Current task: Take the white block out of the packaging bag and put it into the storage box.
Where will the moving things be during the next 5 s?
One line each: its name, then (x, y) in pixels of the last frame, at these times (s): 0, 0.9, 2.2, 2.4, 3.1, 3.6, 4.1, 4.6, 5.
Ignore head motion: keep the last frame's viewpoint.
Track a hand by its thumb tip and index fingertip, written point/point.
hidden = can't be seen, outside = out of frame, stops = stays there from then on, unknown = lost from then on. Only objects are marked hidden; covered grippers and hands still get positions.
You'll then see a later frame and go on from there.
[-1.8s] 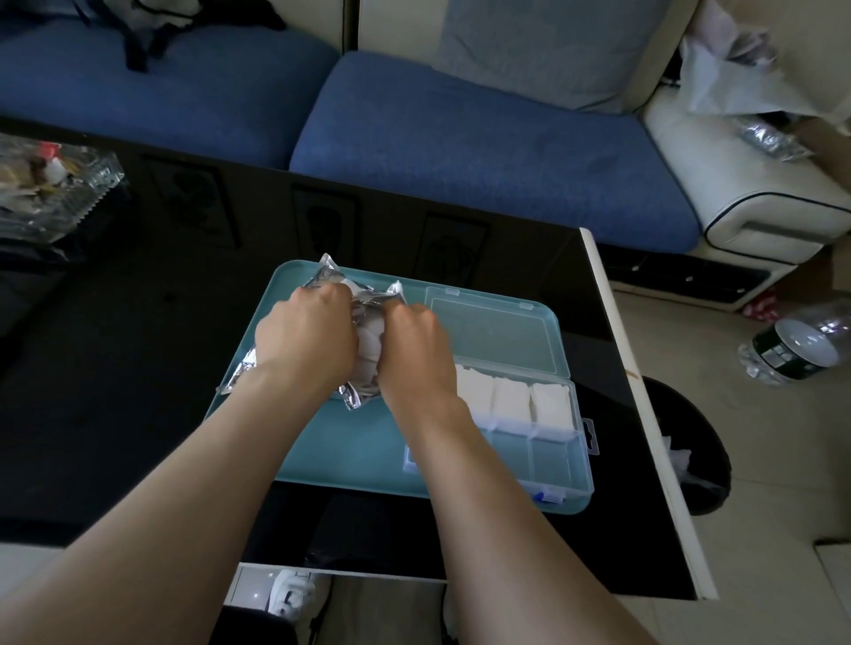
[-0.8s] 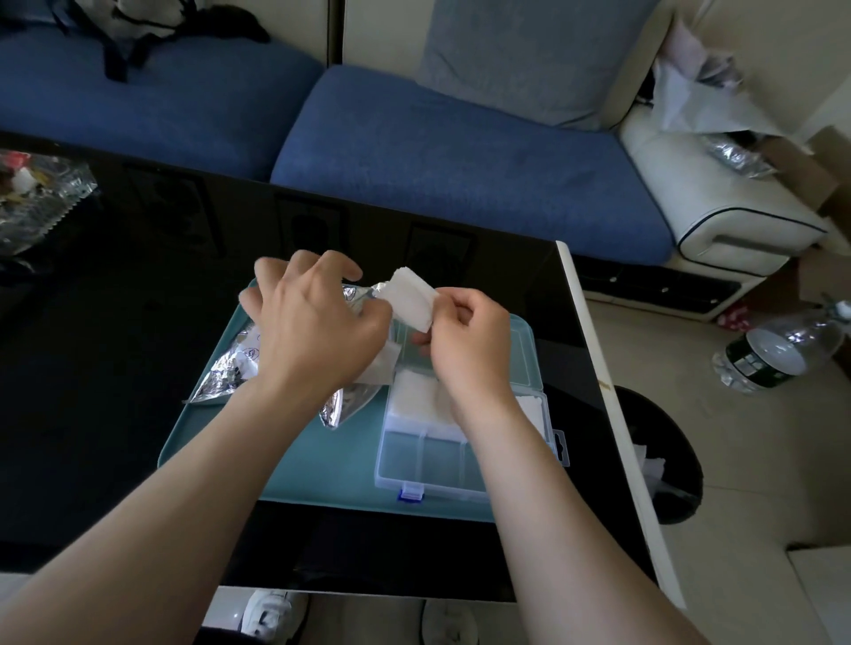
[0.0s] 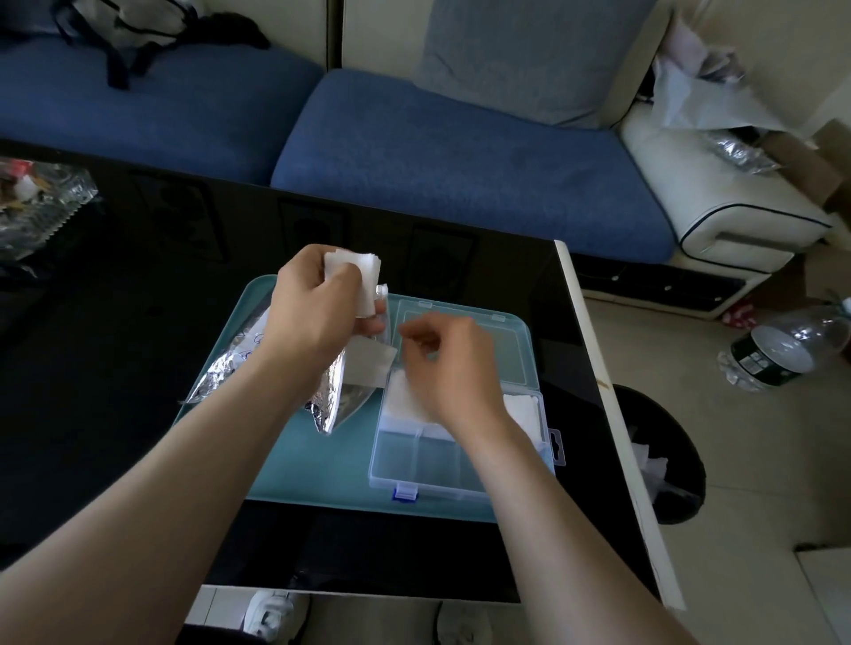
silver foil packaging bag: (255, 348) (255, 348) (255, 348) (255, 348) (255, 348) (255, 348) (255, 348) (293, 350) (295, 340)
small stack of white pads: (354, 281) (355, 278) (409, 297) (409, 306) (447, 341) (448, 397) (442, 403) stops
thin white pad: (368, 362) (419, 298) (415, 292) (413, 304) (439, 362) (454, 396) hidden hidden hidden
left hand: (342, 282)/(359, 270) (345, 273)/(360, 265) (406, 304)/(420, 311) (395, 276)/(426, 294) (446, 289)/(459, 322) (435, 415)/(428, 386) (408, 345)/(425, 336) (339, 311)/(326, 312) (284, 337)/(292, 338)
right hand: (411, 341)/(397, 329) (423, 315)/(425, 303) (418, 303)/(441, 278) (435, 297)/(433, 289) (454, 315)/(446, 311) (463, 374)/(455, 371) (457, 381)/(452, 391) (377, 356)/(370, 335) (324, 378)/(339, 350)

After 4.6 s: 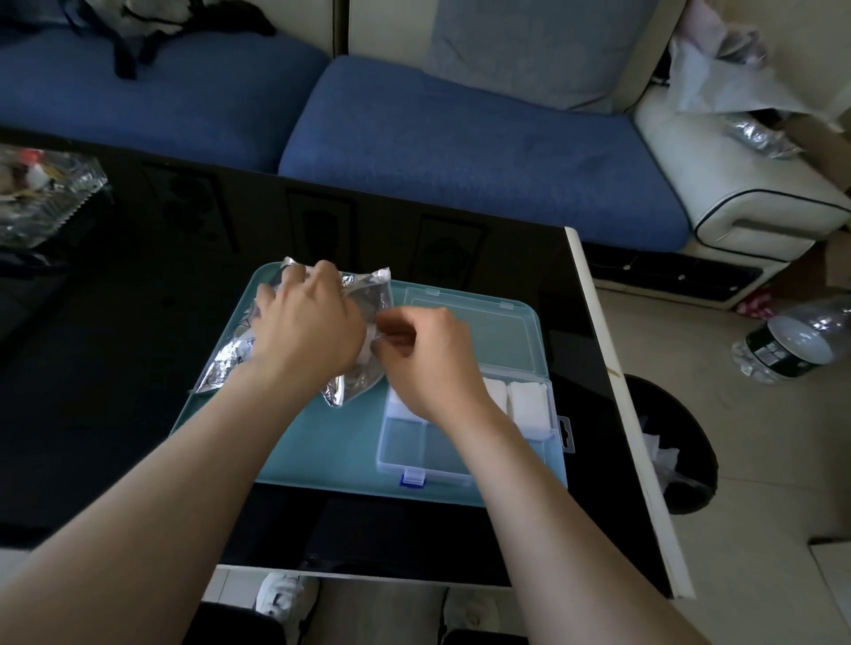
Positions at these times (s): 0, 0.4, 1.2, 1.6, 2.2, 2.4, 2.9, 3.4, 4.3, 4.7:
loose bunch of white pads: hidden (346, 333) (337, 337) (343, 338) (380, 313) (406, 295) (449, 265) (477, 326) (507, 317) (495, 315)
left hand: (346, 296)/(333, 298) (292, 322)/(299, 324) (286, 321)/(302, 304) (294, 319)/(304, 301) (322, 313)/(321, 267) (347, 316)/(332, 269) (448, 276)/(464, 288) (474, 335)/(498, 332) (499, 300)/(526, 308) (495, 313)/(516, 314)
right hand: (384, 341)/(377, 321) (331, 363)/(346, 336) (352, 345)/(329, 358) (360, 332)/(350, 329) (381, 315)/(373, 308) (409, 296)/(402, 294) (451, 271)/(467, 254) (510, 335)/(537, 298) (558, 300)/(566, 278) (520, 307)/(530, 276)

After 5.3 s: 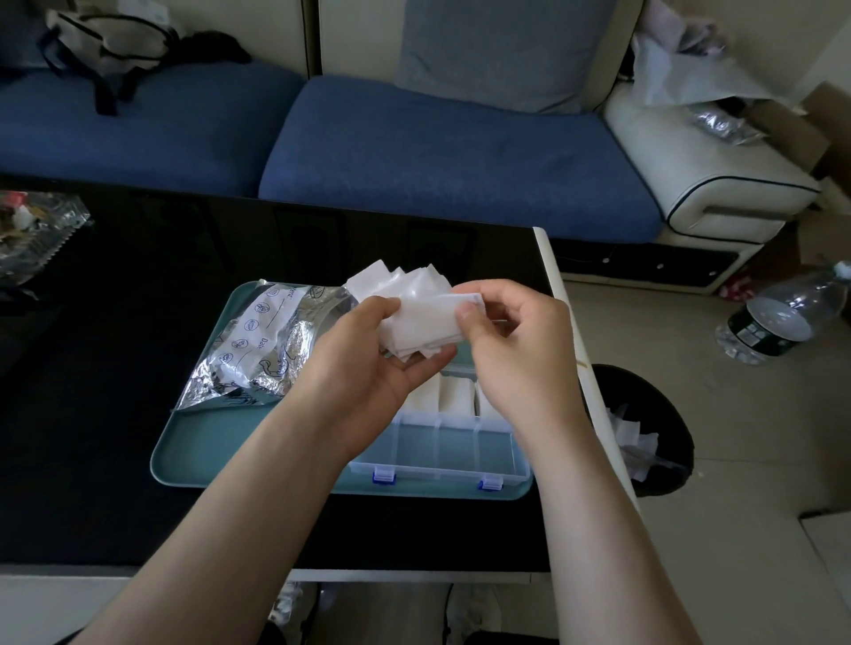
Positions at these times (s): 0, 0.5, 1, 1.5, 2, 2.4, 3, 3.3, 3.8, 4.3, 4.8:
loose bunch of white pads: (410, 306) (403, 302) (402, 309) (419, 313) (419, 315) (403, 310) (411, 316) (404, 318) (382, 308) (411, 313) (422, 327)
small stack of white pads: (436, 321) (435, 328) (466, 300) (432, 317) (432, 319) (475, 303) (423, 330) (419, 341) (432, 308) (424, 300) (429, 311)
left hand: (405, 308)/(417, 307) (406, 293)/(426, 299) (395, 296)/(418, 291) (410, 305)/(437, 307) (409, 306)/(437, 312) (394, 300)/(415, 307) (402, 300)/(431, 307) (400, 312)/(420, 320) (378, 315)/(417, 311) (410, 299)/(430, 319) (402, 310)/(428, 334)
right hand: (467, 304)/(456, 287) (453, 311)/(434, 295) (481, 318)/(487, 284) (449, 309)/(470, 256) (443, 310)/(465, 271) (495, 299)/(485, 279) (422, 342)/(414, 281) (421, 350)/(419, 331) (446, 313)/(459, 280) (458, 304)/(449, 293) (471, 300)/(461, 285)

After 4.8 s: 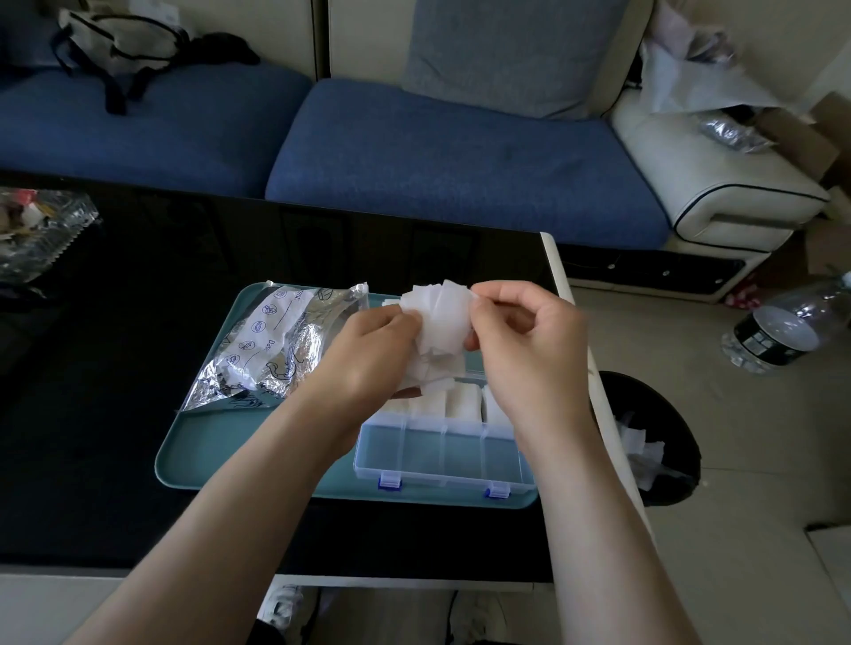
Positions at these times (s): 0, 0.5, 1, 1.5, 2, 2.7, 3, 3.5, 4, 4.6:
loose bunch of white pads: (432, 332) (438, 335) (438, 335) (433, 337) (404, 346) (404, 358) (400, 348) (402, 349) (415, 329) (443, 331)
small stack of white pads: (440, 317) (442, 323) (442, 326) (443, 331) (473, 387) (463, 398) stops
left hand: (412, 315)/(438, 339) (421, 295)/(450, 337) (438, 306)/(458, 336) (453, 354)/(437, 357) (391, 366)/(412, 343) (404, 412)/(418, 349) (395, 396)/(411, 342) (395, 397)/(414, 345) (439, 346)/(435, 315) (433, 356)/(443, 299)
right hand: (482, 307)/(473, 291) (464, 304)/(464, 299) (456, 300)/(469, 275) (447, 321)/(424, 297) (485, 370)/(474, 354) (461, 382)/(464, 363) (468, 374)/(467, 359) (475, 381)/(468, 375) (462, 319)/(454, 299) (484, 309)/(483, 297)

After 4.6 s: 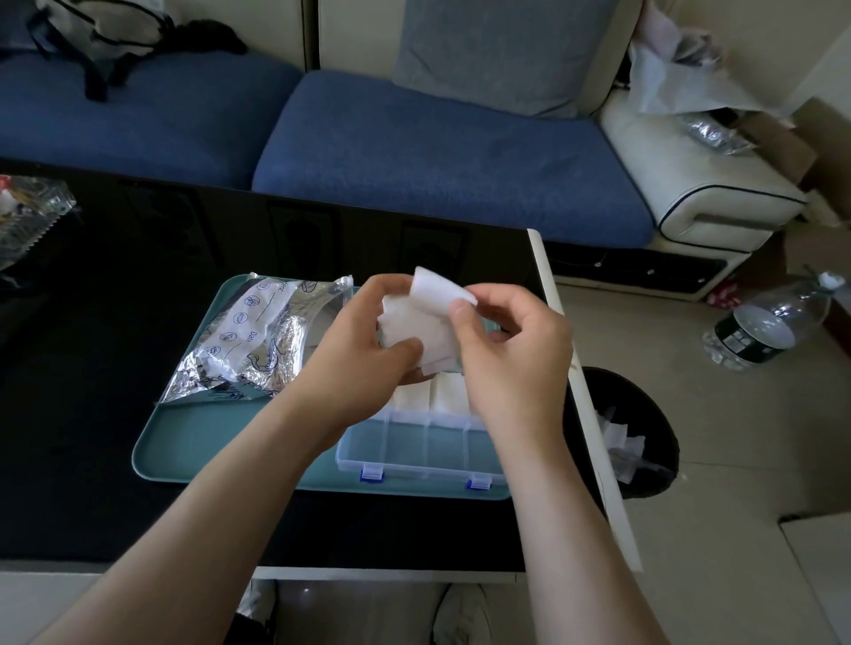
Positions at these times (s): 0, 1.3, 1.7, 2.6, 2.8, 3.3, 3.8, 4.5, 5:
loose bunch of white pads: (425, 323) (420, 330) (417, 327) (413, 317) (413, 319) (392, 321) (384, 308) (406, 333) (416, 337)
small stack of white pads: hidden hidden hidden hidden hidden (404, 337) (444, 321) (447, 299) (450, 301)
left hand: (415, 348)/(426, 291) (404, 315)/(427, 304) (398, 314)/(419, 304) (387, 304)/(415, 298) (404, 292)/(423, 300) (386, 322)/(401, 322) (384, 312)/(394, 299) (423, 317)/(422, 329) (423, 317)/(423, 327)
right hand: (466, 301)/(465, 289) (423, 331)/(433, 310) (421, 334)/(423, 304) (432, 314)/(442, 294) (422, 318)/(432, 291) (422, 333)/(425, 321) (459, 308)/(467, 276) (463, 301)/(476, 285) (468, 307)/(481, 290)

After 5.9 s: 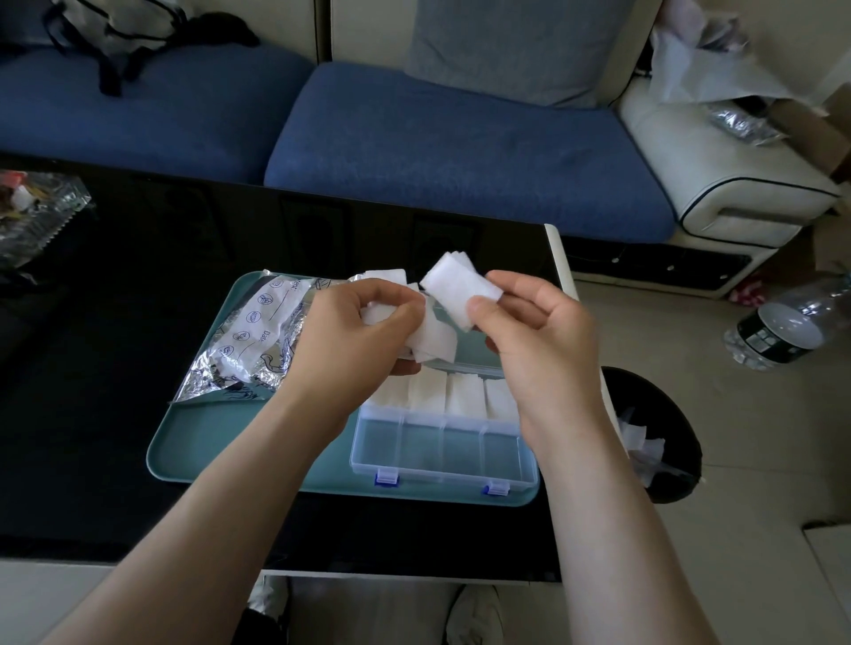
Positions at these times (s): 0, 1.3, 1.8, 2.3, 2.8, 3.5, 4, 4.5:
loose bunch of white pads: (412, 323) (384, 322) (415, 330) (425, 344) (425, 342) (427, 306) (426, 317) (441, 343)
small stack of white pads: (459, 287) (478, 369) (501, 394) (501, 396) (500, 393) hidden hidden hidden
left hand: (415, 305)/(425, 307) (367, 351)/(395, 310) (395, 388)/(430, 329) (415, 408)/(439, 347) (425, 406)/(439, 347) (419, 310)/(409, 263) (403, 319)/(426, 314) (424, 325)/(448, 341)
right hand: (476, 302)/(490, 270) (493, 357)/(492, 306) (515, 380)/(505, 348) (501, 374)/(519, 393) (488, 398)/(515, 396) (448, 322)/(458, 306) (451, 320)/(453, 301) (431, 364)/(431, 326)

